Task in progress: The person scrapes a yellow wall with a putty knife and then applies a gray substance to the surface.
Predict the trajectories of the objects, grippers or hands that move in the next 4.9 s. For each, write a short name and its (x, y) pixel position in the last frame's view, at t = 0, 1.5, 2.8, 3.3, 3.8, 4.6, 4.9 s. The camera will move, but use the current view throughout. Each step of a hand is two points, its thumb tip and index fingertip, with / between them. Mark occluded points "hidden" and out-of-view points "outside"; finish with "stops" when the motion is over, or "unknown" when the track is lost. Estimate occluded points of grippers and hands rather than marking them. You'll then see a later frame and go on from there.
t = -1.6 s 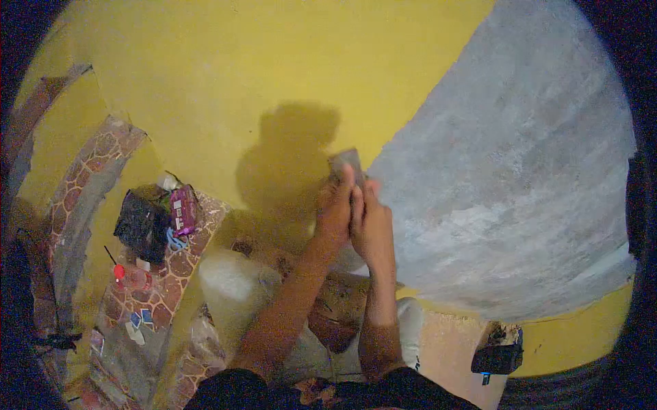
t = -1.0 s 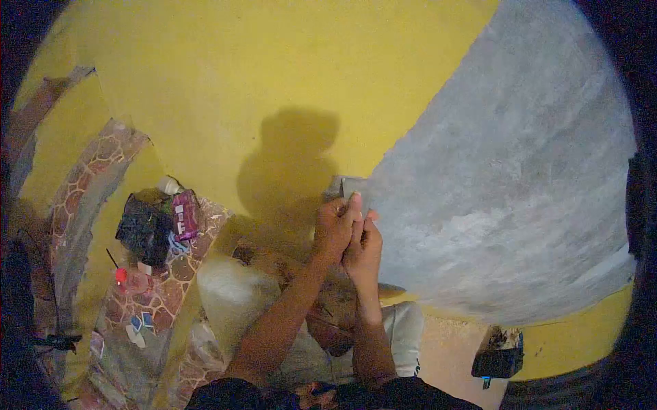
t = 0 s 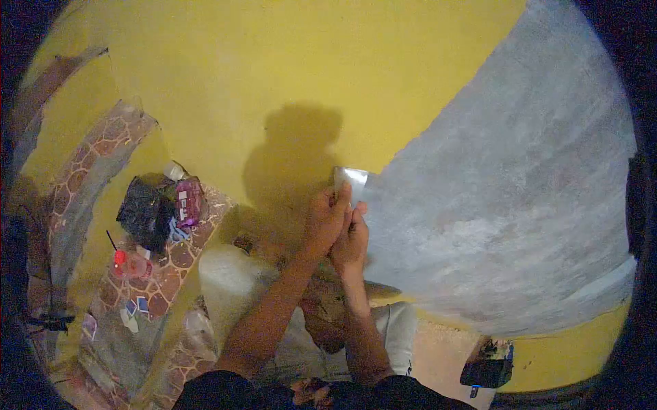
metal putty knife: (351, 191) (354, 198) (352, 195) (351, 192) (351, 189) (358, 193) (380, 170)
left hand: (347, 187)/(348, 205) (351, 197)/(344, 215) (350, 190)/(344, 206) (349, 182)/(341, 201) (349, 182)/(337, 198) (359, 185)/(352, 208) (378, 165)/(376, 186)
right hand: (343, 209)/(338, 212) (350, 215)/(336, 219) (348, 210)/(333, 209) (345, 207)/(324, 204) (343, 208)/(321, 198) (352, 209)/(343, 215) (377, 186)/(372, 194)

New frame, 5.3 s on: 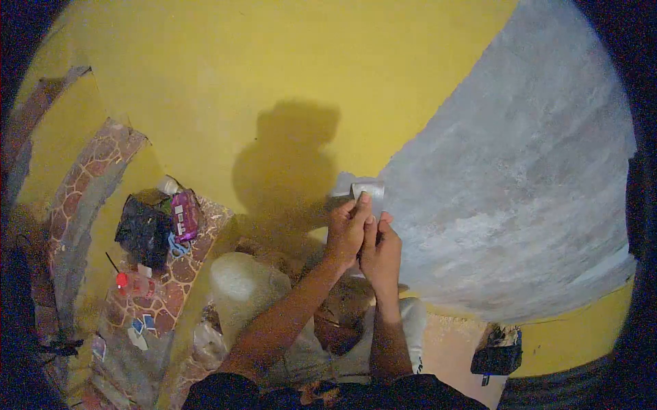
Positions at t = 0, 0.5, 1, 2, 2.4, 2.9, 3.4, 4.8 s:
left hand: (365, 195)/(369, 217) (367, 190)/(370, 216) (363, 184)/(377, 196) (369, 187)/(376, 205) (356, 177)/(370, 194) (372, 201)/(378, 208) (367, 194)/(371, 207) (379, 194)/(383, 208)
right hand: (372, 217)/(368, 226) (372, 212)/(371, 225) (375, 214)/(376, 221) (369, 229)/(365, 237) (368, 219)/(367, 223) (375, 239)/(367, 240) (368, 233)/(361, 237) (380, 231)/(372, 241)

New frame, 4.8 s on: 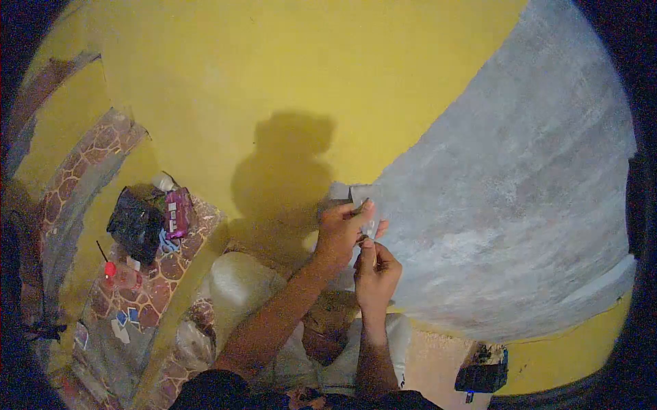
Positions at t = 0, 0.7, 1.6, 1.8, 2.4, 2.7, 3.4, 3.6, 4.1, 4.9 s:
metal putty knife: (368, 212) (351, 198) (359, 180) (351, 210) (353, 207) (346, 213) (345, 210) (348, 211) (348, 207) (335, 152)
left hand: (369, 205)/(372, 219) (353, 192)/(355, 208) (361, 177)/(357, 195) (352, 209)/(349, 220) (355, 204)/(352, 218) (349, 206)/(346, 222) (352, 197)/(347, 215) (352, 197)/(347, 220) (353, 192)/(353, 212) (337, 143)/(346, 169)
right hand: (367, 241)/(359, 251) (340, 228)/(338, 235) (343, 214)/(333, 220) (334, 244)/(323, 243) (341, 239)/(330, 243) (338, 240)/(327, 243) (334, 239)/(328, 243) (340, 237)/(330, 247) (340, 236)/(331, 242) (335, 191)/(337, 192)

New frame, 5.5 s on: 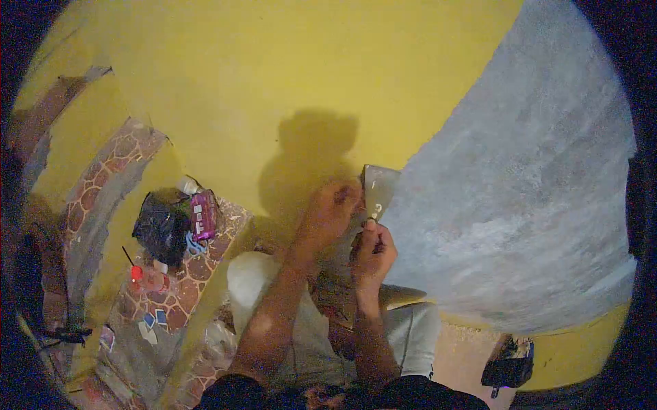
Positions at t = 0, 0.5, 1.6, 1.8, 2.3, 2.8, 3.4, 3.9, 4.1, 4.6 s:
metal putty knife: (378, 194) (401, 201) (367, 206) (366, 203) (373, 202) (368, 201) (372, 201) (378, 185) (392, 167) (374, 205)
left hand: (358, 183)/(355, 195) (280, 272)/(295, 283) (367, 197)/(364, 210) (370, 195)/(370, 207) (372, 199)/(376, 210) (369, 194)/(375, 206) (369, 193)/(371, 207) (380, 181)/(380, 196) (391, 163)/(386, 179) (372, 204)/(368, 218)
right hand: (369, 223)/(361, 229) (392, 231)/(381, 236) (363, 231)/(360, 231) (362, 231)/(359, 229) (362, 229)/(358, 225) (357, 233)/(355, 227) (356, 230)/(355, 228) (359, 218)/(357, 211) (372, 196)/(368, 186) (360, 229)/(350, 219)

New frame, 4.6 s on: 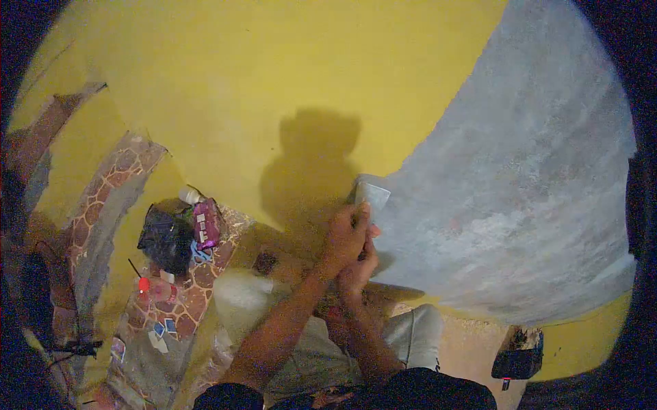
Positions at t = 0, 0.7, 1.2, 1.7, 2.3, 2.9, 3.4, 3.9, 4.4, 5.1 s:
metal putty knife: (372, 207) (368, 200) (386, 199) (372, 199) (365, 198) (378, 201) (353, 190) (371, 199) stops
left hand: (369, 207)/(366, 220) (368, 195)/(377, 217) (382, 200)/(381, 220) (372, 194)/(373, 216) (362, 193)/(368, 211) (377, 194)/(380, 212) (341, 187)/(341, 189) (369, 199)/(368, 207) (369, 198)/(376, 210) (371, 190)/(376, 209)
right hand: (358, 232)/(348, 223) (367, 228)/(362, 230) (364, 230)/(362, 220) (360, 229)/(355, 226) (362, 229)/(353, 226) (377, 226)/(367, 238) (358, 221)/(353, 229) (356, 235)/(357, 233) (360, 235)/(352, 230) (366, 230)/(364, 225)

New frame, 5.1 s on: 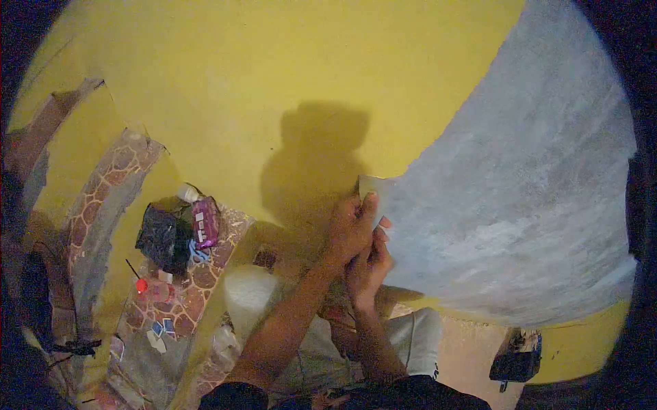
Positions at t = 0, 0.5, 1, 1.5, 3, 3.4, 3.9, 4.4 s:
metal putty knife: (375, 202) (359, 152) (372, 204) (377, 200) (372, 200) (375, 202) (385, 193) (389, 206)
left hand: (374, 193)/(379, 213) (354, 147)/(373, 173) (367, 199)/(369, 217) (376, 195)/(378, 218) (374, 194)/(370, 214) (375, 191)/(382, 211) (355, 188)/(370, 200) (395, 203)/(395, 218)
right hand: (367, 235)/(365, 229) (365, 190)/(372, 175) (363, 238)/(366, 229) (364, 235)/(372, 229) (364, 229)/(354, 221) (368, 232)/(367, 229) (386, 223)/(380, 222) (391, 232)/(379, 243)

